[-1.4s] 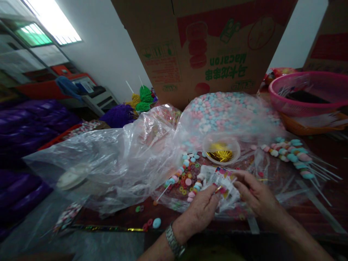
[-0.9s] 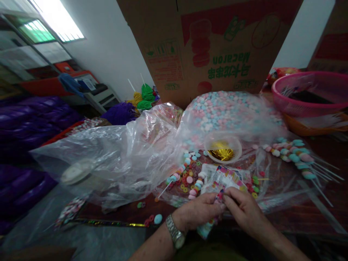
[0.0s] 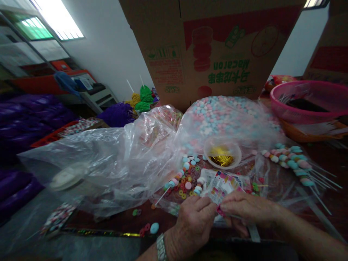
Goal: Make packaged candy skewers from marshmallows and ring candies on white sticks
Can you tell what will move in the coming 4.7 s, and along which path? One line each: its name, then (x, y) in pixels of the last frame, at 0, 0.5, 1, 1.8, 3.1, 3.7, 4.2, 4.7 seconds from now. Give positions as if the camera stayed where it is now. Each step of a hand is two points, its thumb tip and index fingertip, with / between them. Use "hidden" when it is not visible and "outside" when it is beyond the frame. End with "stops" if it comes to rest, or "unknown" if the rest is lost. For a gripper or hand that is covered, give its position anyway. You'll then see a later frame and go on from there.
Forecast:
pastel marshmallow skewer: (213, 215) (190, 210) (195, 202) (204, 192) (200, 204) (208, 215) (209, 230) (208, 216)
printed clear candy wrapper: (216, 212) (191, 208) (196, 199) (204, 190) (201, 201) (209, 212) (210, 228) (209, 214)
gold twist tie: hidden hidden (223, 152) (211, 176) hidden (209, 193) (212, 194) (216, 196)
left hand: (212, 211)/(214, 216) (201, 194)/(201, 203) (203, 183)/(204, 191) (209, 173)/(211, 175) (209, 186)/(209, 191) (216, 197)/(215, 201) (223, 218)/(221, 221) (217, 195)/(209, 181)
right hand: (222, 203)/(232, 219) (213, 147)/(213, 146) (223, 155)/(222, 157) (213, 182)/(214, 188) unknown

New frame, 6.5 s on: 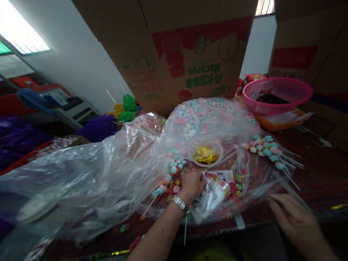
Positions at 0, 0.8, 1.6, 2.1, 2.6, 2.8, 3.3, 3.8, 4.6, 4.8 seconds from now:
pastel marshmallow skewer: hidden hidden hidden (271, 157) (237, 181) (238, 182) (230, 195) (225, 200) (219, 206) (222, 207)
printed clear candy wrapper: (209, 194) (215, 187) (213, 184) (210, 186) (205, 189) (206, 191) (215, 197) (220, 200) (215, 206) (220, 208)
left hand: (205, 182)/(202, 180) (216, 197)/(214, 201) (205, 187)/(208, 191) (199, 187)/(204, 188) (198, 189)/(203, 191) (198, 192)/(202, 197) (215, 198)/(215, 191) (234, 223)/(218, 205) (220, 243)/(211, 226) (226, 244)/(216, 227)
right hand: (254, 202)/(250, 198) (224, 191)/(223, 184) (281, 152)/(284, 157) (279, 159)/(281, 161) (280, 187)/(263, 184) (280, 185)/(265, 182) (267, 192)/(254, 194) (255, 203)/(252, 208) (247, 197)/(238, 195) (246, 202)/(235, 201)

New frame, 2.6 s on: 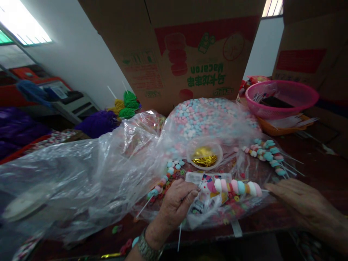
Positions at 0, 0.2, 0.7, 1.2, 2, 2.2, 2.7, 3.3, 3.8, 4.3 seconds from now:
pastel marshmallow skewer: (237, 188) (238, 189) (229, 202) (223, 206) (217, 213) (220, 215) (215, 214) (201, 231) (200, 228) (191, 244)
printed clear candy wrapper: (203, 194) (204, 197) (213, 203) (218, 206) (213, 213) (218, 216) (219, 214) (210, 217) (204, 217) (192, 241)
left hand: (196, 194)/(200, 197) (195, 197)/(199, 203) (213, 205)/(213, 197) (232, 232)/(216, 212) (217, 255)/(208, 234) (223, 256)/(213, 236) (232, 228)/(225, 223) (214, 216)/(215, 227) (213, 215)/(215, 217) (211, 221)/(209, 232)
right hand: (283, 196)/(265, 192) (283, 194)/(267, 191) (269, 201)/(255, 202) (255, 212)/(252, 216) (247, 205)/(237, 203) (246, 211)/(234, 209) (234, 212)/(232, 218) (224, 200)/(226, 207) (211, 209)/(214, 220) (213, 220)/(204, 218)

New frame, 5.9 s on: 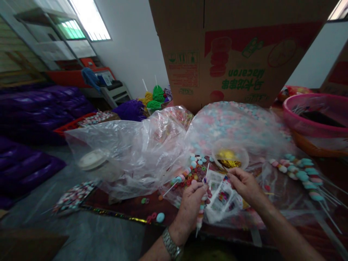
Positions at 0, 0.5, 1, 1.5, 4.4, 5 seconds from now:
pastel marshmallow skewer: (202, 207) (203, 207) (204, 205) (206, 198) hidden hidden
printed clear candy wrapper: (203, 204) (204, 204) (204, 202) (207, 195) hidden hidden
gold twist tie: hidden hidden (235, 156) (234, 181) hidden hidden
blue and pink marshmallow skewer: hidden hidden hidden hidden (314, 176) (191, 178)
left hand: (209, 187)/(210, 193) (210, 189)/(211, 195) (210, 186)/(211, 191) (215, 182)/(217, 185) (227, 207)/(225, 213) (223, 210)/(221, 214)
right hand: (227, 176)/(227, 183) (237, 164)/(233, 163) (237, 160)/(235, 164) (234, 187)/(237, 198) (340, 200)/(335, 199) (229, 186)/(224, 185)

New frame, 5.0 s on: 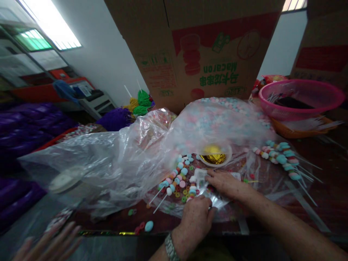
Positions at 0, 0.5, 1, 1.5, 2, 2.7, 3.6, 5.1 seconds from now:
blue and pink marshmallow skewer: (178, 179) (178, 179) (178, 179) (178, 179) (178, 179) (178, 179) (179, 182) (147, 188)
printed clear candy wrapper: (213, 196) (221, 190) (222, 192) (222, 191) (222, 196) (217, 200) (209, 203) hidden
left hand: (210, 208)/(209, 212) (221, 186)/(217, 191) (219, 190)/(217, 189) (214, 186)/(211, 187) (219, 184)/(217, 187) (220, 189)/(217, 186) (167, 203)/(167, 203) (137, 216)/(145, 207)
right hand: (215, 183)/(211, 182) (230, 183)/(227, 185) (237, 184)/(235, 187) (239, 180)/(238, 181) (233, 181)/(237, 165) (227, 185)/(226, 184) unknown

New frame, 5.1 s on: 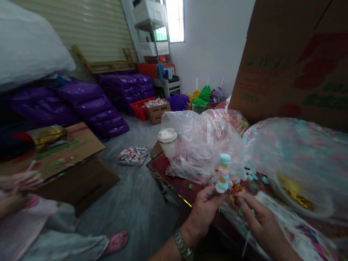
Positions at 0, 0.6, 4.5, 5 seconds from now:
blue and pink marshmallow skewer: (223, 174) (211, 170) (219, 184) (219, 184)
colorful candy on a white stick: (22, 178) (22, 178) (125, 208) (131, 188)
left hand: (228, 195)/(231, 191) (221, 191)/(224, 190) unknown
right hand: (240, 195)/(233, 194) (213, 203)/(208, 204) (154, 200)/(158, 208) (155, 167)/(164, 176)

